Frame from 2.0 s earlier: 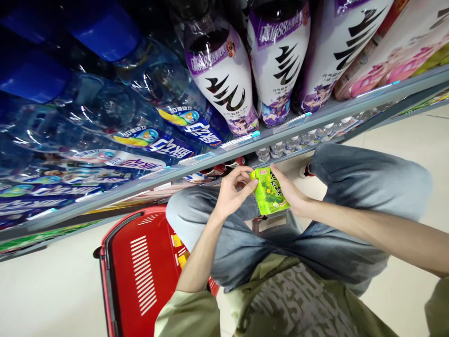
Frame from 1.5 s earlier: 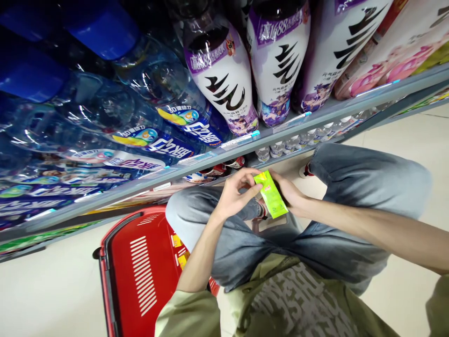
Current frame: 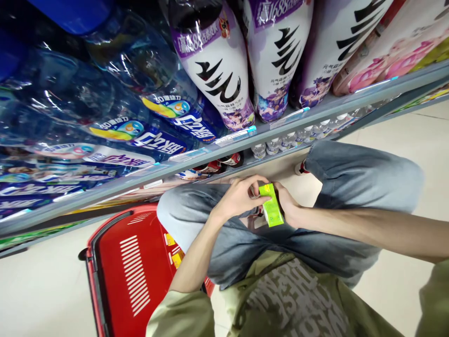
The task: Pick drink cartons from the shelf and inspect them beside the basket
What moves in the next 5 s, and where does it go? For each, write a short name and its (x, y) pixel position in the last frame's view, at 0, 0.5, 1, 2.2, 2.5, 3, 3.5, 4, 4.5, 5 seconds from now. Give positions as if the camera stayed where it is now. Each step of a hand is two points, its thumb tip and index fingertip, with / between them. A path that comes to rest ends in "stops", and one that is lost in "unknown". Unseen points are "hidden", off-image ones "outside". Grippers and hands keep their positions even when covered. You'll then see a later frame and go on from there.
green drink carton: (272, 205) (272, 205) (264, 200) (270, 203) (263, 198) (262, 205) (267, 203) (270, 201) stops
left hand: (269, 198)/(269, 184) (271, 200)/(271, 184) (266, 194)/(266, 180) (265, 187)/(271, 180) (257, 181)/(263, 174) (249, 175)/(261, 174) (246, 199)/(269, 172) (259, 216)/(269, 170) stops

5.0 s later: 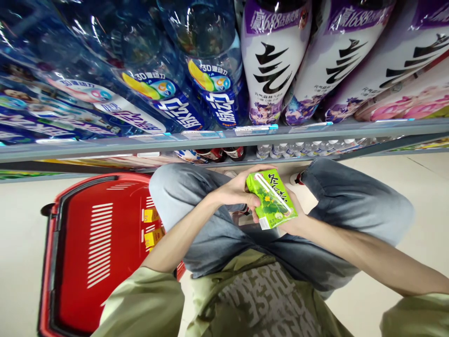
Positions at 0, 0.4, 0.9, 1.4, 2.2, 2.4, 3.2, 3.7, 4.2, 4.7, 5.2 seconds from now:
green drink carton: (272, 198) (272, 198) (271, 198) (270, 198) (256, 190) (256, 188) (260, 182) (262, 183) stops
left hand: (262, 211)/(277, 168) (262, 207)/(277, 167) (261, 208)/(278, 168) (262, 206)/(278, 168) (255, 190)/(268, 160) (264, 182)/(268, 161) (253, 157)/(262, 161) (257, 161)/(263, 163) (258, 161)/(263, 163) (258, 162)/(263, 166) (259, 162)/(263, 167)
right hand: (270, 179)/(256, 187) (271, 177)/(253, 183) (269, 180)/(251, 185) (269, 175)/(249, 189) (257, 183)/(248, 183) (258, 181)/(255, 180) (255, 187)/(260, 181) (258, 180)/(259, 182) stops

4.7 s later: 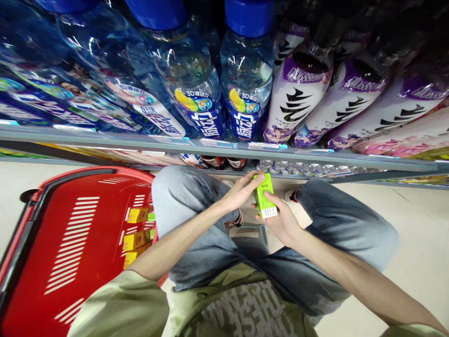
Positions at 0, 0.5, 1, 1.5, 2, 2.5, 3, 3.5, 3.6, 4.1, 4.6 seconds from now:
green drink carton: (266, 196) (266, 196) (266, 196) (265, 196) (269, 190) (272, 189) (270, 190) (265, 195) (266, 195) (256, 182) (258, 184)
left hand: (264, 175)/(266, 179) (265, 176)/(267, 180) (265, 176)/(268, 179) (265, 176)/(268, 178) (257, 169)/(263, 176) (257, 176)/(262, 175) (261, 174)/(263, 176) (269, 184)/(268, 171) (269, 182)/(266, 170) (248, 163)/(266, 170) (249, 166)/(266, 171)
right hand: (264, 193)/(261, 194) (266, 191)/(260, 192) (267, 187)/(259, 190) (265, 193)/(263, 194) (279, 180)/(261, 188) (281, 182)/(263, 191) (279, 182)/(262, 190) (263, 193)/(267, 190) (263, 195)/(269, 190) (264, 198)/(269, 187) (266, 193)/(272, 190)

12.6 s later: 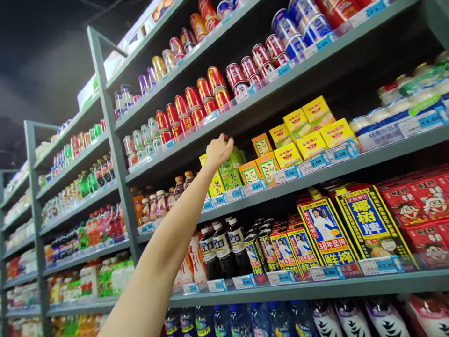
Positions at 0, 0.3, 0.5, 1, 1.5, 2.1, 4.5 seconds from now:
green drink carton: (228, 150) (231, 154) (234, 149) (236, 144) (237, 141) (238, 142) hidden
left hand: (231, 141)/(228, 142) (230, 151)/(224, 142) (232, 156)/(221, 140) stops

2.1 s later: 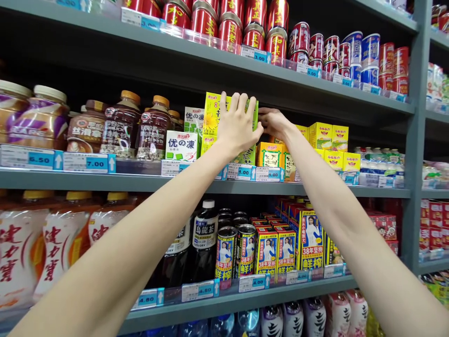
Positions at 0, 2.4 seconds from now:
right hand: (256, 119)/(251, 112) outside

